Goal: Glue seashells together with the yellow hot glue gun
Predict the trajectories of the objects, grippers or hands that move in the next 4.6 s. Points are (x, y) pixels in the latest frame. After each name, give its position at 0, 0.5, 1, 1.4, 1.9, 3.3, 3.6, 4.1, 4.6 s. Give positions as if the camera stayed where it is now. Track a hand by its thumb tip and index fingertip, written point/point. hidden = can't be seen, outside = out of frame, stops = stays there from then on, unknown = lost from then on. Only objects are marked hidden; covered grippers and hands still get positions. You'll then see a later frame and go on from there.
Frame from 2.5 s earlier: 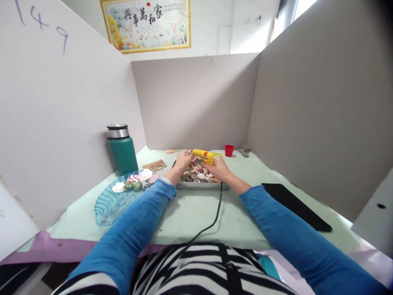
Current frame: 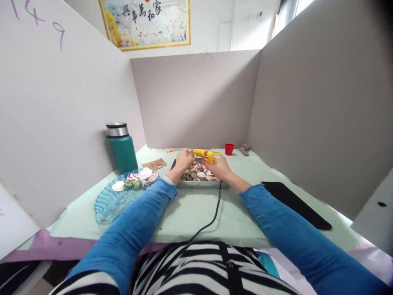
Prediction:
yellow hot glue gun: (207, 155) (207, 155) (208, 155) (208, 155) (210, 157) (205, 173) stops
white seashell piece: (190, 152) (190, 152) (189, 152) (190, 153) (190, 154) (200, 159) stops
left hand: (192, 156)/(192, 155) (191, 154)/(190, 154) (191, 154)/(190, 153) (191, 154)/(190, 153) (191, 153)/(190, 153) (206, 158)/(201, 158) (205, 155)/(201, 158) (204, 153)/(202, 158) (203, 151)/(201, 157)

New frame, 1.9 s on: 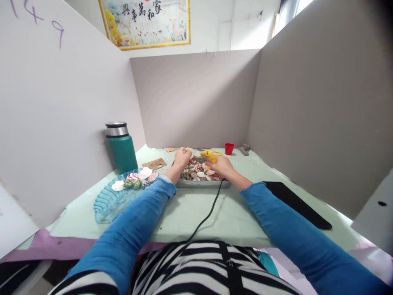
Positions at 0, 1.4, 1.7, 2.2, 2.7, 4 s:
yellow hot glue gun: (210, 157) (205, 173) stops
white seashell piece: (190, 153) (200, 159) (200, 159) (200, 160) (199, 160) (199, 164)
left hand: (191, 153)/(189, 152) (206, 157)/(201, 157) (205, 155)/(201, 157) (204, 153)/(201, 158) (203, 151)/(201, 156) (206, 156)/(202, 159)

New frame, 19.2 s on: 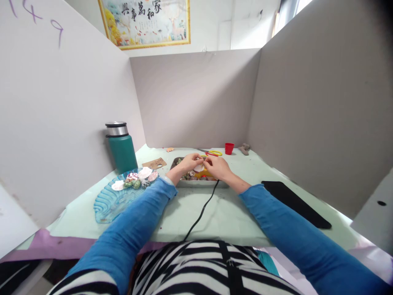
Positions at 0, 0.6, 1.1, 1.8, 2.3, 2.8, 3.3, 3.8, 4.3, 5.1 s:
white seashell piece: (198, 167) (199, 167) (198, 166) (199, 166) (200, 164) (201, 163) (201, 162) (200, 161) (198, 162) (194, 160)
left hand: (204, 161)/(202, 162) (205, 160)/(202, 161) (206, 160)/(203, 161) (205, 159)/(203, 161) (205, 159)/(203, 160) (206, 157)/(204, 160) (206, 157)/(203, 160) (206, 157)/(205, 159) (206, 155)/(202, 159) (199, 152)/(197, 156)

